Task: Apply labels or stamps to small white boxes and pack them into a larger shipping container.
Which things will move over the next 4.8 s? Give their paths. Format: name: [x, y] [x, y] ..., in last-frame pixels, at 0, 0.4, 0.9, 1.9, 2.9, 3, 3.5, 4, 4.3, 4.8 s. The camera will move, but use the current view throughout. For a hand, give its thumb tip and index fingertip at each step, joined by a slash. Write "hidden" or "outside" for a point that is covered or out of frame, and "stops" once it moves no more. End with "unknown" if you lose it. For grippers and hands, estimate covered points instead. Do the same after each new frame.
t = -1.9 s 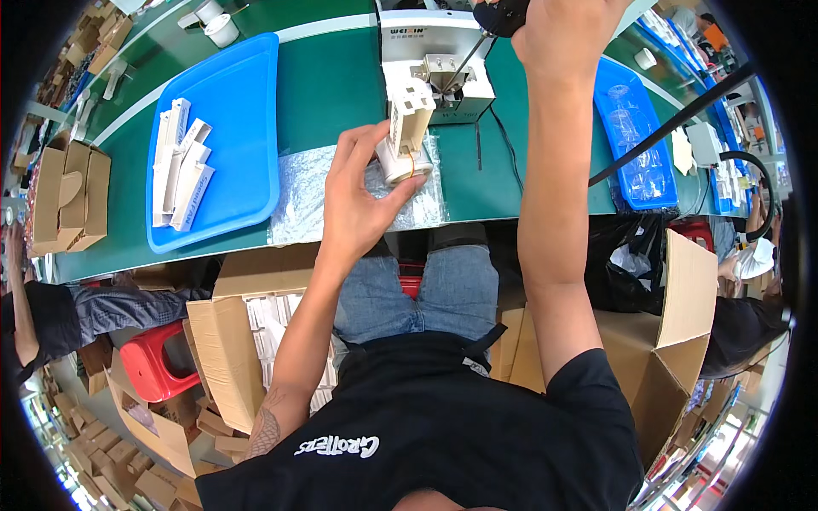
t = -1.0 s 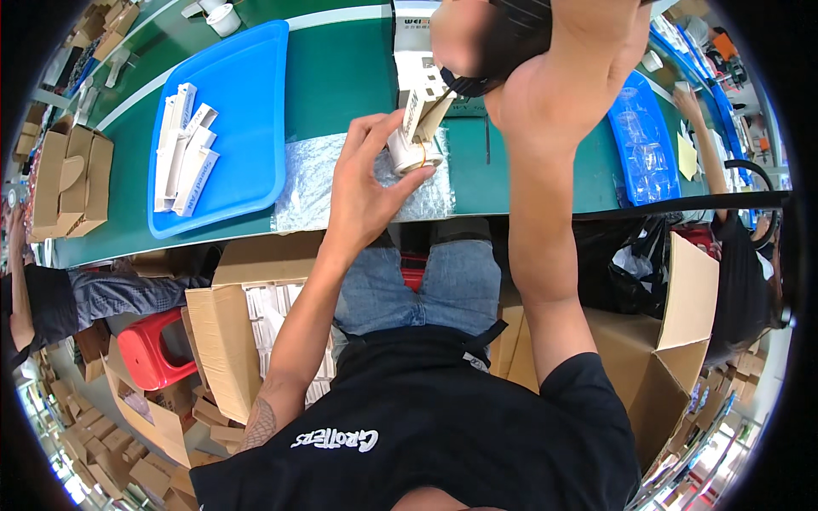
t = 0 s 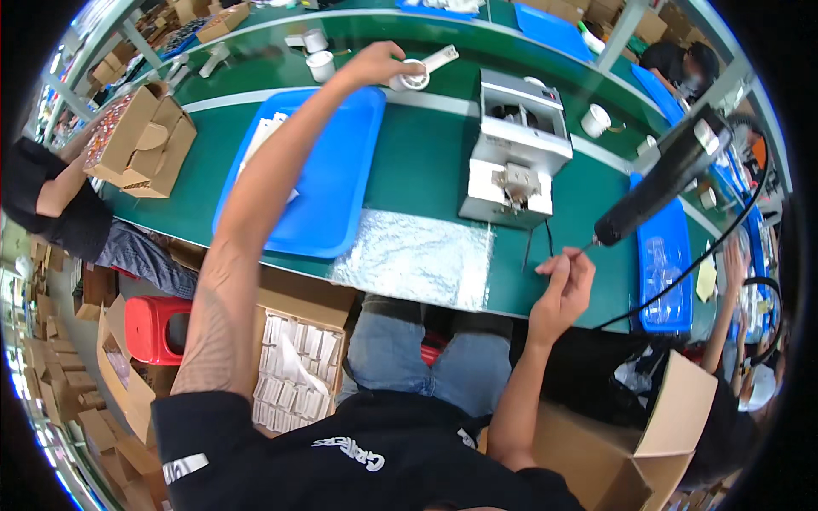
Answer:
black electric screwdriver: [662, 176] [668, 189] [619, 181] stops
white fan housing with attached handle: [419, 72] [384, 75] stops
white cylindrical fan housing: [321, 65] [290, 65] [238, 121] [490, 257] [473, 256] [471, 256] [472, 257] [477, 264] [479, 263] [472, 262]
white printed fan handle: hidden hidden hidden [561, 256] [510, 226] [505, 228] [498, 222] stops
left hand: [420, 71]/[398, 67] [310, 68]/[307, 49] [219, 113]/[246, 104] [465, 246]/[477, 251] [474, 269]/[480, 220] [474, 271]/[478, 217] [481, 272]/[481, 224] [480, 273]/[480, 227] [479, 268]/[480, 225] [472, 268]/[478, 225]
right hand: [565, 259]/[562, 252] [552, 260]/[553, 254] [386, 232]/[379, 217] [527, 249]/[553, 230] [477, 235]/[509, 213] [470, 238]/[502, 216] [469, 246]/[496, 209] [489, 242]/[499, 236] [494, 263]/[503, 247] [479, 270]/[487, 259]

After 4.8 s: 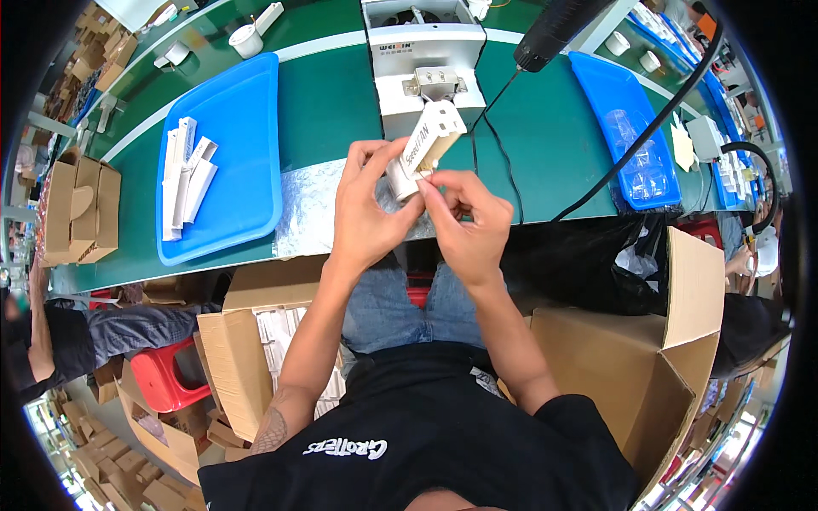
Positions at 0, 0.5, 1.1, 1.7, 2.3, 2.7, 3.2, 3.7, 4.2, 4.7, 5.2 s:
black electric screwdriver: [557, 28] [521, 25] [492, 9] [518, 54] [488, 52] [546, 15] [486, 14] [446, 52] [442, 55] [423, 65] [479, 15]
white cylindrical fan housing: [404, 181] [418, 180] [406, 165] stops
white printed fan handle: [432, 138] [439, 136] [412, 123] [414, 122] [416, 121] [394, 117] [400, 118] [404, 123] [401, 127] [399, 130] [403, 118]
left hand: [420, 191]/[410, 142] [430, 197]/[411, 147] [419, 184]/[391, 138] unknown
right hand: [427, 190]/[431, 176] [533, 16]/outside outside outside outside unknown

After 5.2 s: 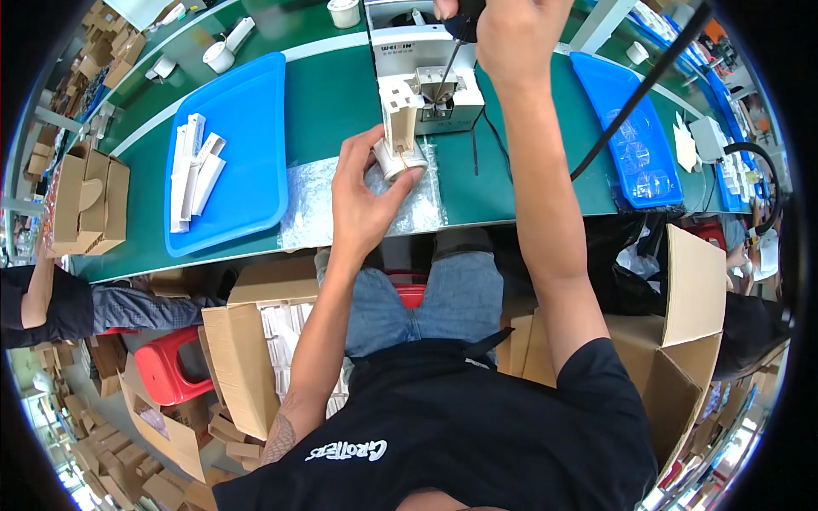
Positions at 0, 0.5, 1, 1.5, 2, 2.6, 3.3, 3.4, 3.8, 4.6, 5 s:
black electric screwdriver: [467, 17] [482, 50] [434, 51] [414, 44] [623, 31] [621, 26] outside stops
white cylindrical fan housing: [400, 160] [402, 161] [399, 161] [400, 159] [325, 109] [284, 74] [241, 41] stops
white printed fan handle: [400, 115] [405, 116] [399, 118] [401, 116] [313, 36] [279, 25] [252, 19] stops
white cylindrical fan housing: [344, 11] [344, 11] [344, 11] [344, 11] [344, 11] [344, 11] [218, 55] [176, 200] [334, 310] [374, 155] [374, 169]
white printed fan handle: hidden hidden hidden hidden hidden hidden hidden hidden [202, 173] [493, 122] [461, 131]
left hand: [419, 174]/[392, 128] [420, 173]/[390, 127] [419, 174]/[390, 130] [418, 172]/[390, 126] [329, 109]/[302, 65] [303, 6]/[294, 9] [253, 49]/[278, 29] [219, 179]/[252, 126] [345, 329]/[352, 253] [396, 171]/[394, 162] [389, 170]/[388, 163]
right hand: outside outside outside outside [541, 136]/[561, 106] [539, 164]/[537, 153] [467, 149]/[464, 131] [354, 156]/[342, 138] [206, 171]/[186, 170] [487, 123]/[497, 103] [447, 139]/[466, 111]

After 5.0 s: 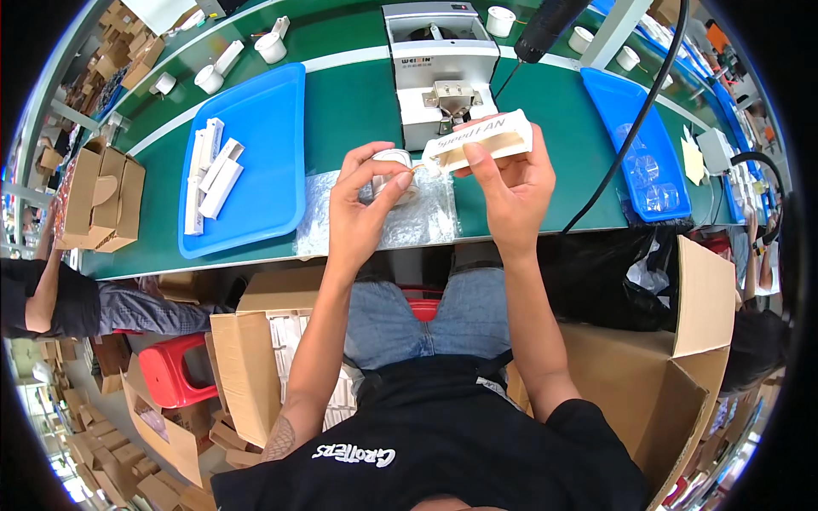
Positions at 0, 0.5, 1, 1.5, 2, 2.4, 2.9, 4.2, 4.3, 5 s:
black electric screwdriver: [550, 26] [550, 26] [550, 26] [550, 26] [550, 26] [550, 26] [562, 69] [452, 66] [458, 67] [460, 72]
white cylindrical fan housing: [394, 175] [394, 175] [399, 183] [395, 183] [370, 193] [395, 189] [390, 182] [400, 176] stops
white printed fan handle: [478, 142] [444, 145] [425, 146] [412, 142] [387, 150] [416, 155] [406, 140] [415, 129] stops
left hand: [407, 180]/[405, 173] [412, 189]/[399, 157] [420, 201]/[402, 146] [420, 198]/[398, 151] [396, 202]/[376, 161] [423, 202]/[402, 160] [414, 195]/[392, 148] [419, 192]/[393, 143] stops
right hand: [465, 149]/[484, 122] [434, 156]/[449, 122] [419, 166]/[418, 128] [423, 165]/[417, 115] [423, 189]/[429, 175] [517, 168]/[524, 147] [590, 15]/outside outside outside outside

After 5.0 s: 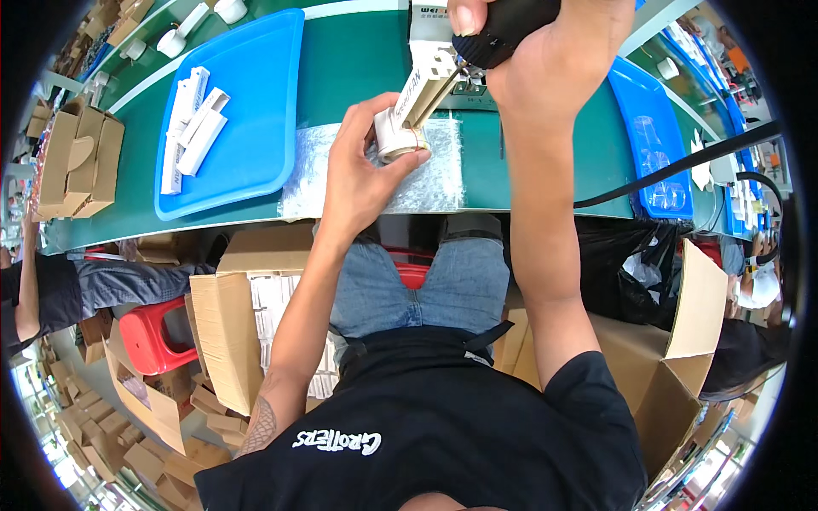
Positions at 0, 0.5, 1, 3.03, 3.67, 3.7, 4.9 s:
black electric screwdriver: [505, 28] [548, 2] [589, 24] [495, 18] [450, 4] [463, 4] outside
white cylindrical fan housing: [401, 137] [403, 138] [413, 137] [405, 137] [402, 136] [404, 136] [229, 9]
white printed fan handle: [426, 88] [408, 93] [431, 88] [418, 87] [410, 84] [412, 83] outside
left hand: [426, 156]/[402, 102] [427, 156]/[398, 103] [430, 153]/[404, 99] [427, 152]/[398, 101] [424, 151]/[397, 98] [422, 150]/[394, 98] outside

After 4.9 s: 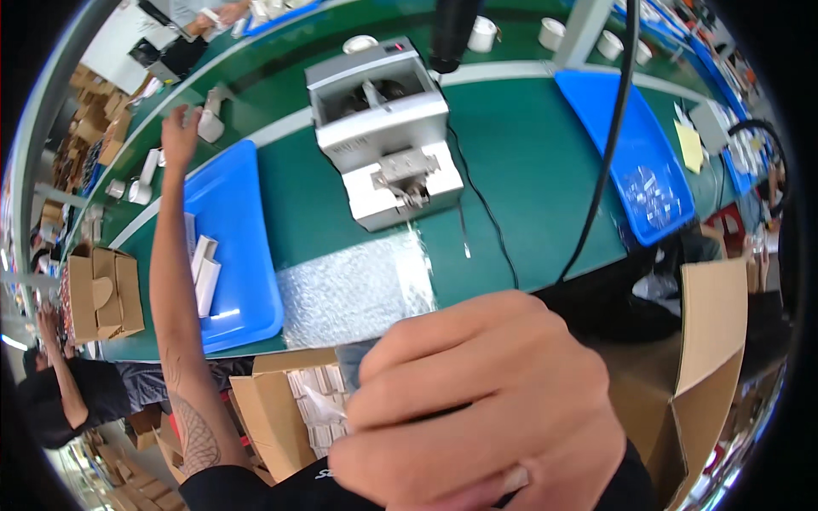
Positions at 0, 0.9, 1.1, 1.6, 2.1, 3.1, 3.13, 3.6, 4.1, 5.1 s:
white cylindrical fan housing: [360, 45] [308, 76] [88, 347] [210, 416] [290, 387] [350, 298] [352, 296] [345, 298] [343, 299] [377, 332]
white printed fan handle: [206, 287] [206, 287] [206, 287] [199, 310] [228, 278] [410, 265] [408, 260] [396, 235] [365, 262] [358, 229]
left hand: [210, 106]/[194, 104] [314, 82]/[307, 64] [169, 150]/[182, 122] [208, 423]/[199, 389] [276, 385]/[279, 362] [386, 276]/[381, 253] [389, 278]/[381, 252] [396, 280]/[362, 230] [398, 280]/[354, 227] [379, 272]/[348, 244]
right hand: [412, 480]/[405, 472] outside outside [219, 305]/[199, 294] [259, 304]/[247, 265] [417, 281]/[408, 230] [416, 278]/[404, 228] [379, 245]/[391, 199] [359, 277]/[335, 233] [377, 258]/[387, 234]

